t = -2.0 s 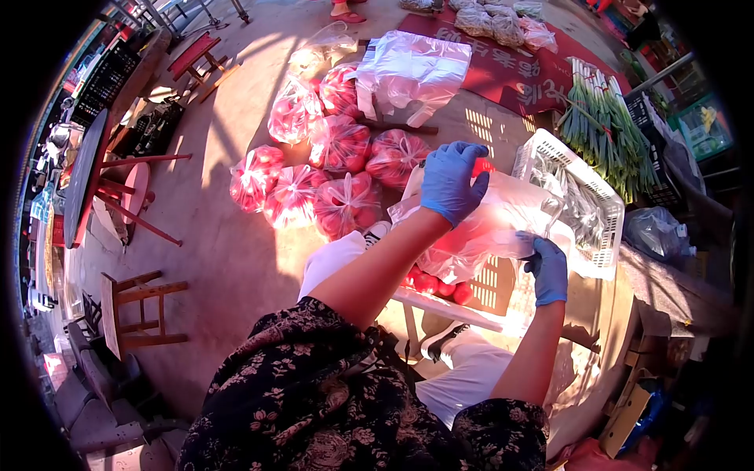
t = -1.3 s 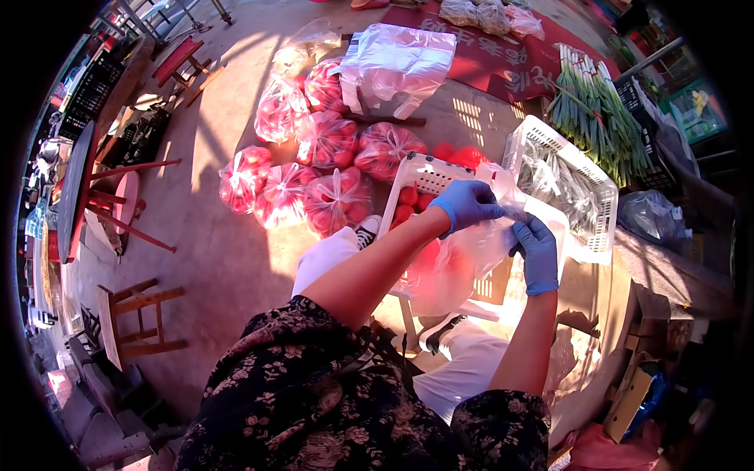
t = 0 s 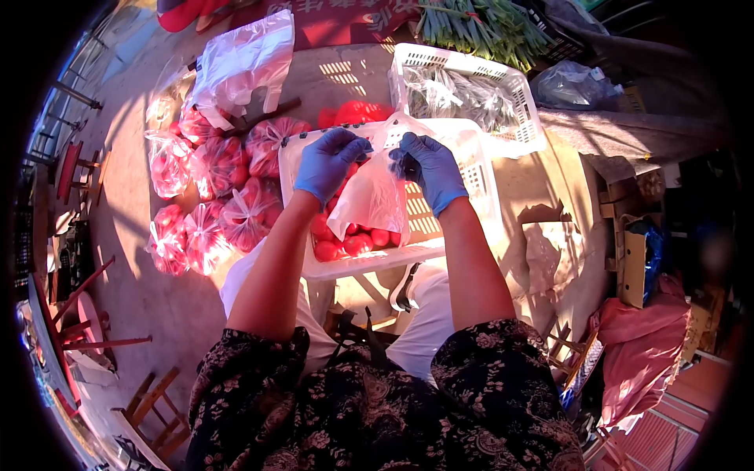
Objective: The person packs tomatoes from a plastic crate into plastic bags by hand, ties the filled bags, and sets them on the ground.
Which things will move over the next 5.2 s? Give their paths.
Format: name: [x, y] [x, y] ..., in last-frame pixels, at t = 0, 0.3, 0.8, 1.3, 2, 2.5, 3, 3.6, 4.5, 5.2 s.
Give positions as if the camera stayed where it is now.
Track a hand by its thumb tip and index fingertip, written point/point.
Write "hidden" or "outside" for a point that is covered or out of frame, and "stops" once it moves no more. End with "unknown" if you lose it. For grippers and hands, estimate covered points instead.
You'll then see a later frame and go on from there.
translucent plastic bag: [375, 188] [384, 191] [379, 175] [373, 176] [380, 156] [376, 175] [370, 184] [387, 224] [359, 151] [399, 152]
left hand: [363, 144]/[363, 142] [389, 177]/[387, 146] [379, 165]/[374, 140] [367, 153]/[368, 138] [373, 149]/[379, 146] [367, 148]/[373, 152] [381, 164]/[378, 151] [376, 149]/[361, 116] [361, 141]/[338, 131] [332, 140]/[333, 139]
right hand: [406, 138]/[399, 144] [390, 150]/[385, 147] [388, 154]/[380, 151] [385, 158]/[378, 155] [380, 157]/[387, 167] [378, 158]/[375, 163] [394, 147]/[389, 147] [405, 143]/[396, 146] [384, 174]/[377, 167] [448, 130]/[516, 118]

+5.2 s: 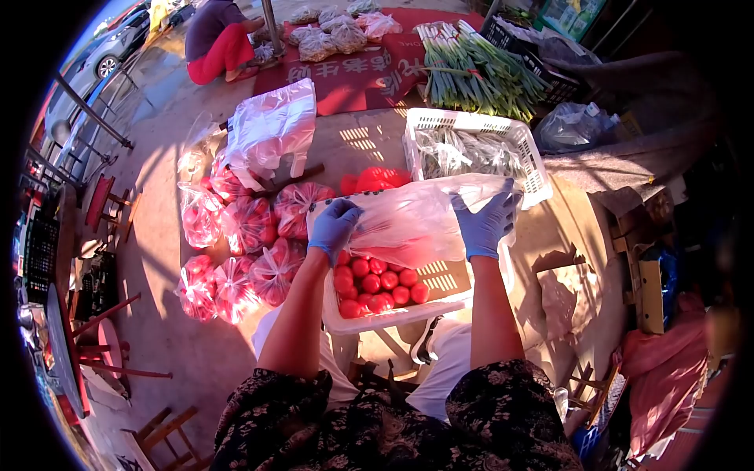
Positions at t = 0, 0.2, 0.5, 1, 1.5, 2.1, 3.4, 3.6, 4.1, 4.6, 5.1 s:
translucent plastic bag: [412, 218] [414, 232] [403, 259] [386, 256] [388, 263] [389, 247] [422, 250] [422, 261] [421, 257] [418, 232] [423, 234]
red tomato: hidden hidden hidden hidden [420, 235] [431, 239] [439, 259] stops
red tomato: hidden hidden hidden hidden [402, 242] [402, 242] [402, 242] [403, 241] [407, 232] [423, 246] [421, 234]
red tomato: hidden hidden hidden hidden [408, 224] [408, 224] [408, 224] [408, 223] [417, 218] [427, 229] [429, 218]
left hand: [355, 208]/[356, 207] [364, 201]/[354, 179] [407, 247]/[408, 224] [326, 225]/[326, 225] [353, 247]/[357, 243] [351, 231]/[356, 226] [408, 263]/[412, 267] [410, 267]/[412, 272] [406, 261]/[410, 263] [399, 227]/[400, 223] [392, 226]/[396, 224]
right hand: [452, 195]/[510, 176] [429, 209]/[478, 169] [402, 226]/[431, 180] [405, 245]/[411, 209] [423, 237]/[443, 230] [438, 222]/[436, 230] [435, 233]/[440, 230] [409, 234]/[408, 221] [409, 233]/[411, 220] [427, 249]/[422, 235] [410, 275]/[417, 274]

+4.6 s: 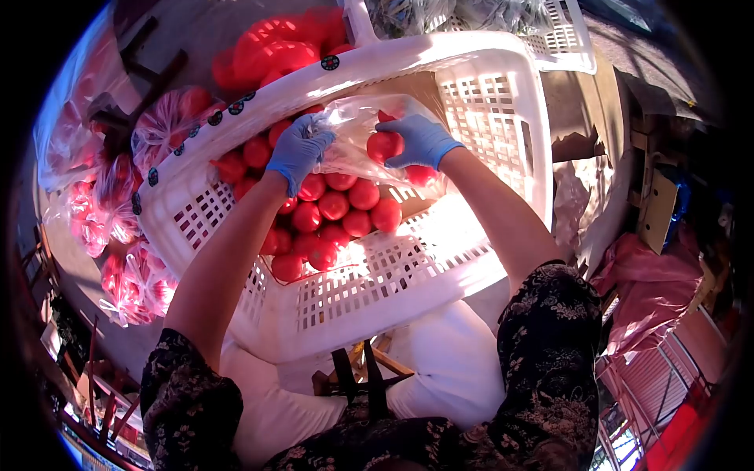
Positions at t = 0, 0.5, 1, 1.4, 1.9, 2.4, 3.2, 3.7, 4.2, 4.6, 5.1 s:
red tomato: [383, 146] [377, 124] [377, 124] [377, 124] [377, 124] [377, 124] [377, 124] [377, 124] [377, 124] [377, 124] hidden
red tomato: [388, 118] [392, 99] [392, 99] [392, 99] [392, 99] [392, 99] hidden hidden hidden hidden hidden
red tomato: [364, 194] [364, 194] [363, 197] [368, 125] [342, 124] [342, 124] [342, 124] [342, 124] hidden hidden hidden
red tomato: [357, 224] [357, 224] [357, 224] [357, 224] [357, 224] [376, 202] [377, 114] [369, 103] hidden hidden hidden
red tomato: hidden hidden hidden hidden hidden hidden hidden hidden [272, 242] [296, 239] [367, 143]
left hand: [329, 135]/[331, 122] [315, 133]/[322, 123] [327, 149]/[318, 140] [315, 133]/[321, 140] [290, 112]/[308, 117] [295, 112]/[312, 121] [308, 118]/[319, 116] [305, 110]/[317, 112] [311, 121]/[324, 125] [317, 130]/[329, 115] [321, 118]/[331, 124]
right hand: [393, 162]/[380, 131] [367, 215]/[380, 202] [361, 215]/[371, 194] [373, 149]/[379, 104] [351, 190]/[344, 179] [364, 186]/[363, 189] [377, 133]/[380, 119] [325, 232]/[317, 211] [274, 246]/[280, 231] [305, 255]/[285, 229] [379, 150]/[357, 126]

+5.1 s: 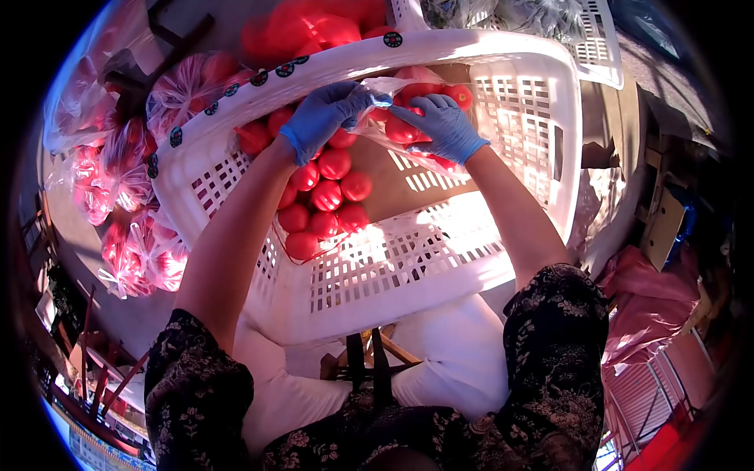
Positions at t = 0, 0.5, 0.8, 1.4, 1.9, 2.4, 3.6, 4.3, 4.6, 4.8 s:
translucent plastic bag: [422, 120] [426, 120] [421, 119] [420, 118] [418, 119] [419, 116] [424, 119] [397, 122] [419, 122] [424, 121]
red tomato: [403, 127] [388, 134] [388, 134] [388, 134] [388, 134] hidden hidden hidden hidden hidden
red tomato: hidden hidden hidden [370, 189] [386, 185] [391, 117] hidden hidden hidden hidden
left hand: [370, 94]/[377, 102] [368, 98]/[380, 100] [365, 97]/[373, 103] [368, 97]/[373, 105] [366, 97]/[373, 104] [363, 92]/[371, 101] [391, 128]/[415, 113] [343, 111]/[367, 95] [343, 110]/[368, 103] [344, 116]/[354, 129]
right hand: [414, 135]/[396, 108] [328, 209]/[308, 204] [364, 202]/[341, 200] [387, 199]/[368, 187] [392, 184]/[384, 176] [403, 128]/[386, 102] [565, 147]/[550, 144] [417, 119]/[420, 103] [389, 120]/[394, 121] [349, 138]/[356, 116]

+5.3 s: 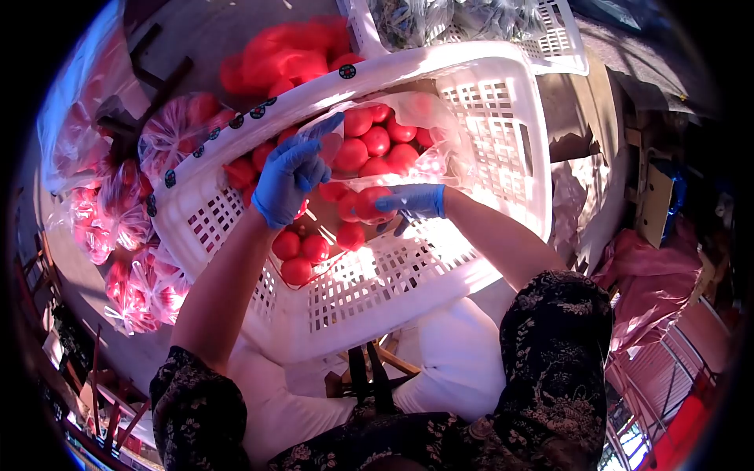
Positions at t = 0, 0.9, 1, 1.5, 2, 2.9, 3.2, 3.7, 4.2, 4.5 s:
untied plastic bag of tomatoes: [89, 224] [89, 224] [89, 224] [89, 224] [89, 221] [109, 221] [104, 228] [80, 259] [72, 354] [165, 465]
left hand: [312, 146]/[335, 129] [112, 253]/[123, 212] [69, 280]/[70, 248] [94, 244]/[87, 248] [97, 236]/[95, 233] [77, 251]/[83, 264] [69, 246]/[71, 239] [38, 304]/[39, 297] unknown
right hand: [377, 204]/[366, 206] [153, 259]/[135, 263] [110, 270]/[96, 265] [114, 238]/[113, 226] [114, 233]/[113, 227] [114, 234]/[113, 228] [114, 233]/[114, 229] [111, 238]/[116, 233] [91, 210]/[96, 219] [142, 447]/[118, 372]

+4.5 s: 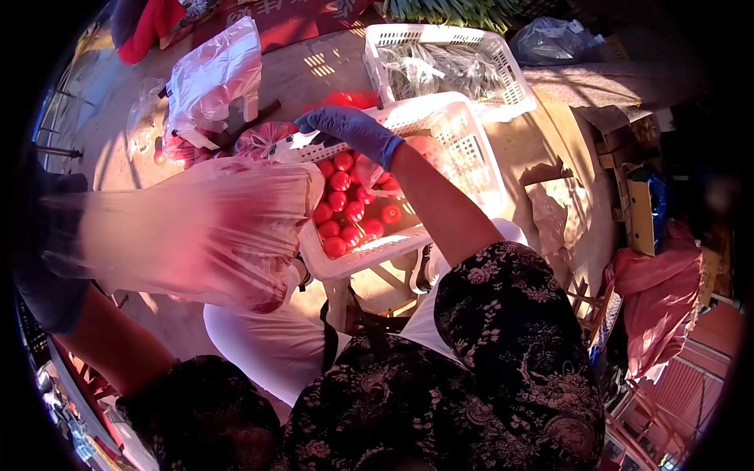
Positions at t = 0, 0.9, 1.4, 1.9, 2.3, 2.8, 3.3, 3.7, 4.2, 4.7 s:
untied plastic bag of tomatoes: [224, 233] [386, 248] [345, 287] [357, 286] [365, 288] [486, 252] [599, 261] [547, 243] [510, 233] [511, 228]
left hand: [35, 216]/[53, 154] [482, 233]/[438, 271] [410, 298]/[374, 323] [407, 344]/[378, 369] [388, 337]/[355, 367] [512, 220]/[474, 271] [638, 179]/[625, 186] [552, 210]/[546, 208] [516, 207]/[514, 205] [511, 206]/[507, 204]
right hand: [318, 115]/[303, 121] [398, 187]/[407, 184] [350, 248]/[374, 235] [343, 248]/[354, 241] [387, 201]/[386, 211] [552, 181]/[548, 191] [624, 260]/[621, 263] [556, 266]/[553, 268] [528, 267]/[523, 271] [494, 228]/[495, 223]

